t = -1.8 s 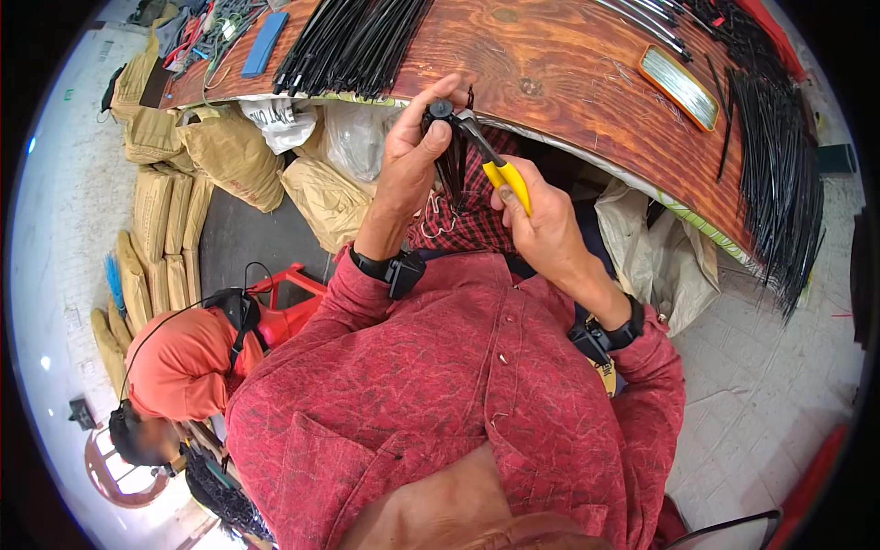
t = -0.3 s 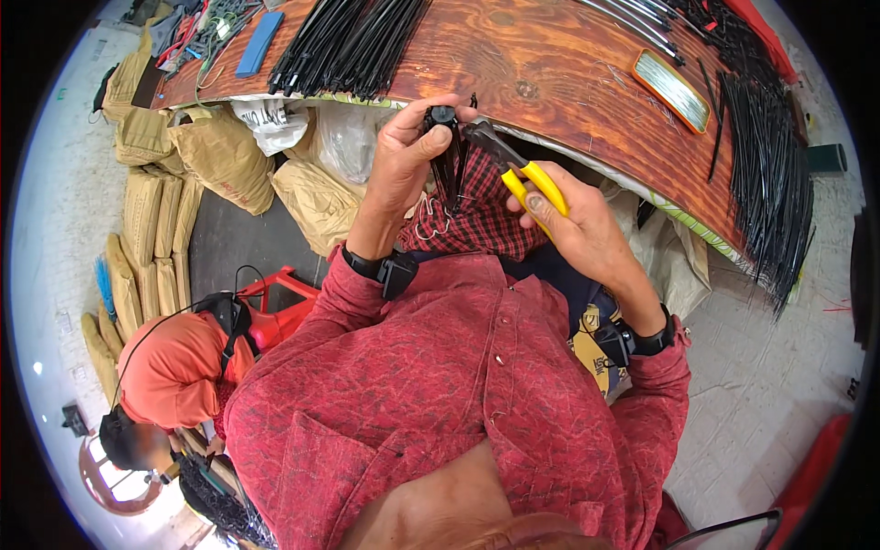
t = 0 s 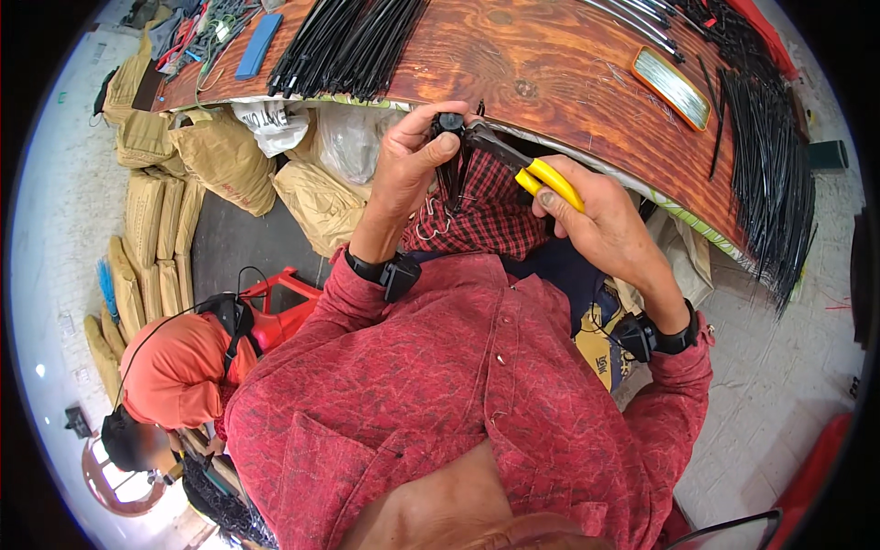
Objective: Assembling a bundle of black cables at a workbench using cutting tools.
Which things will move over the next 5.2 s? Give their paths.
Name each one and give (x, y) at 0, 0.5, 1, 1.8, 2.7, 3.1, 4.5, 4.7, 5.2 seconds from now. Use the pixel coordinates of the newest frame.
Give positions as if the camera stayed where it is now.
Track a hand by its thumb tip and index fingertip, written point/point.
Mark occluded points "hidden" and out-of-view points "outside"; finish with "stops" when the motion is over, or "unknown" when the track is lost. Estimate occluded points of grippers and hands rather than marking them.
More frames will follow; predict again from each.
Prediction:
black umbrella frame with ribs: (451, 159) (461, 166) (439, 156) (382, 149) (490, 212) (494, 207) (439, 173) (440, 171) (445, 177)
yellow-handled cutting pliers: (528, 166) (545, 167) (508, 162) (571, 106) (581, 107) stops
left hand: (454, 141)/(460, 103) (470, 146)/(475, 110) (427, 133)/(440, 95) (277, 111)/(284, 86) (422, 179)/(431, 174) (479, 197)/(480, 199) (420, 156)/(426, 141) (428, 161)/(426, 143) (429, 160)/(425, 126)
right hand: (544, 195)/(531, 169) (554, 196)/(542, 194) (512, 189)/(502, 181) (584, 125)/(591, 102) (483, 236)/(479, 204) (484, 226)/(488, 195) (448, 184)/(458, 165) (446, 172)/(453, 137) (481, 123)/(472, 123)

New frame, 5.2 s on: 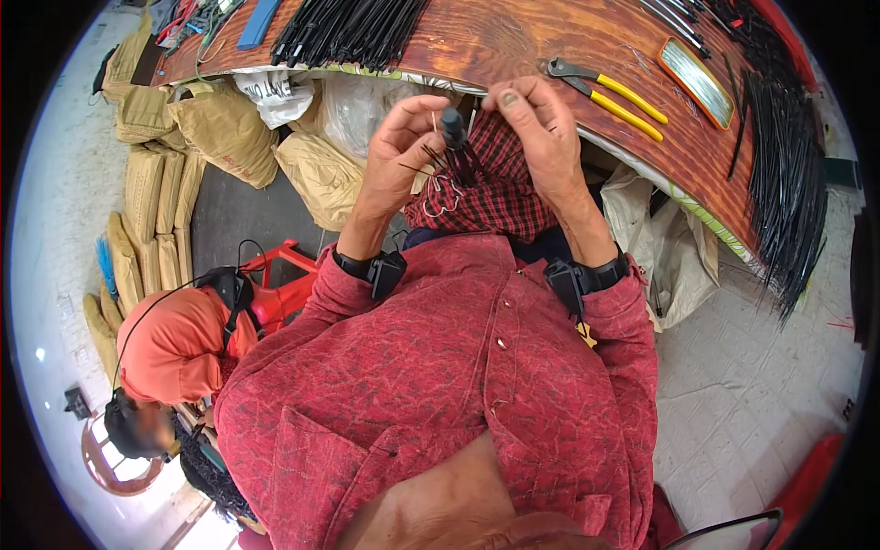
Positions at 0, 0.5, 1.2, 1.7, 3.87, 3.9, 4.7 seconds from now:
black umbrella frame with ribs: (459, 154) (449, 141) (440, 139) (433, 141) stops
left hand: (442, 135)/(439, 100) (431, 131)/(430, 100) (430, 139)/(427, 118) (423, 141)/(418, 118) (413, 139)/(413, 111) (414, 140)/(413, 111) (407, 138)/(419, 122)
right hand: (501, 100)/(491, 100) (463, 150)/(466, 138) (445, 152)/(456, 145) (439, 150)/(444, 146) (439, 159)/(446, 146) stops

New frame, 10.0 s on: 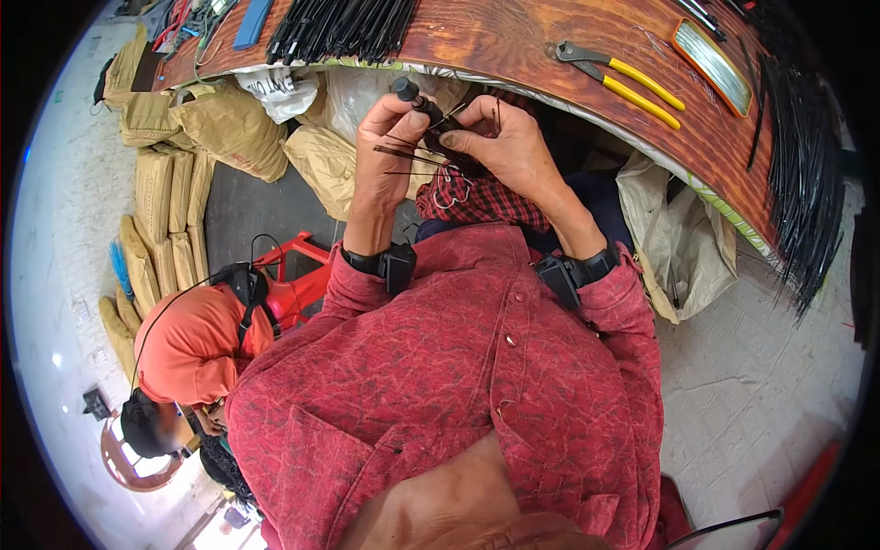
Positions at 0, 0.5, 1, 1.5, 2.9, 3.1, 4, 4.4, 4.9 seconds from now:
black umbrella frame with ribs: (440, 125) (447, 126) (455, 118) (461, 116) (464, 119) (465, 119) (454, 122) (445, 123) (437, 129)
left hand: (414, 120)/(411, 99) (436, 136)/(426, 102) (454, 124)/(441, 93) (457, 124)/(447, 90) (460, 121)/(452, 93) (459, 117)/(450, 96) (444, 121)/(440, 92) (436, 126)/(426, 97) (426, 131)/(423, 101)
right hand: (448, 138)/(457, 129) (455, 137)/(466, 128) (462, 125)/(472, 120) (473, 119)/(475, 118) (476, 116)/(479, 117) (476, 116)/(479, 117) (470, 120)/(470, 123) (454, 113)/(461, 121) (446, 125)/(452, 126)

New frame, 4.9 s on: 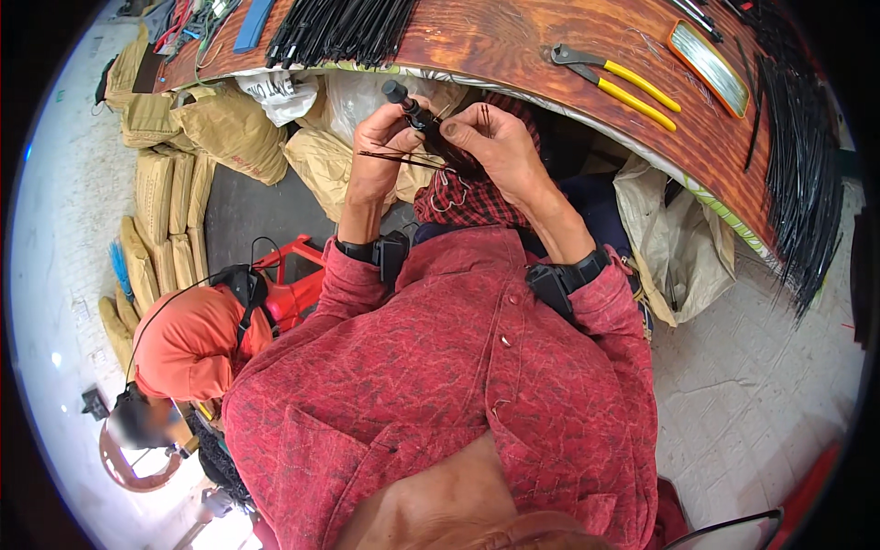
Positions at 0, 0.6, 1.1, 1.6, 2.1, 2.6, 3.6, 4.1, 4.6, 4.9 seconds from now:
black umbrella frame with ribs: (433, 132) (428, 136) (469, 134) (475, 130) (497, 126) (498, 126) (473, 125) (474, 122) (468, 119) (457, 119)
left hand: (422, 134)/(420, 105) (421, 142)/(425, 115) (457, 135)/(461, 107) (467, 137)/(466, 114) (483, 136)/(496, 105) (486, 133)/(498, 108) (465, 127)/(475, 99) (469, 124)/(476, 95) (465, 117)/(464, 91) (450, 104)/(453, 95)
right hand: (442, 128)/(449, 129) (441, 133)/(447, 131) (482, 132)/(485, 122) (486, 135)/(491, 123) (501, 139)/(512, 122) (503, 139)/(515, 124) (479, 134)/(488, 115) (482, 131)/(494, 116) (481, 124)/(484, 111) (470, 124)/(481, 109)

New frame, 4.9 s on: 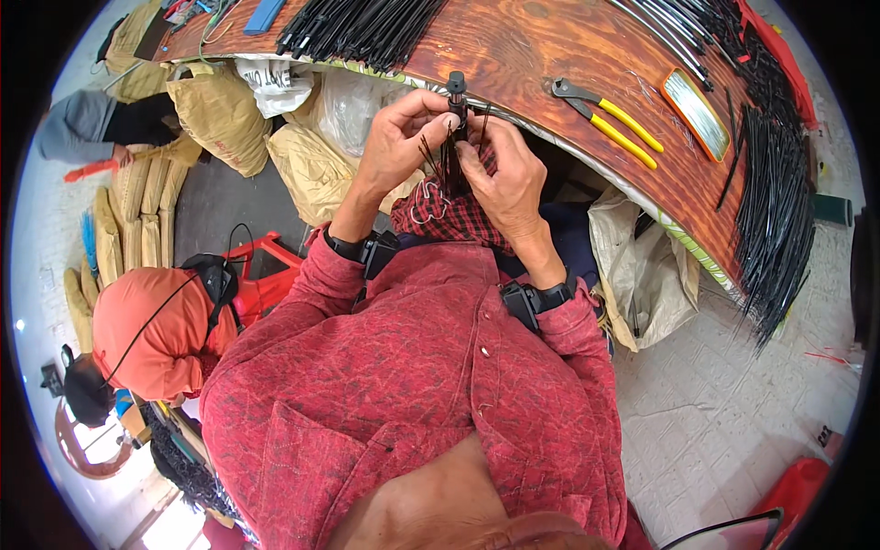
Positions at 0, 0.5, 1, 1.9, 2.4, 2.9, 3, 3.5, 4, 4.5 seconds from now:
black umbrella frame with ribs: (455, 136) (457, 136) (459, 133) (469, 131) (480, 122) (469, 131) (459, 133) (461, 132) (463, 131) (470, 131)
left hand: (451, 121)/(454, 112) (458, 120)/(463, 111) (456, 119)/(463, 110) (466, 137)/(471, 109) (472, 125)/(475, 97) (457, 141)/(461, 115) (451, 141)/(457, 115) (456, 140)/(459, 111) (454, 137)/(462, 108) (456, 135)/(466, 110)
right hand: (466, 142)/(479, 129) (470, 143)/(485, 142) (471, 139)/(489, 142) (481, 139)/(491, 140) (491, 132)/(496, 134) (476, 138)/(479, 120) (469, 142)/(470, 122) (469, 141)/(471, 129) (467, 141)/(472, 131) (475, 144)/(482, 132)

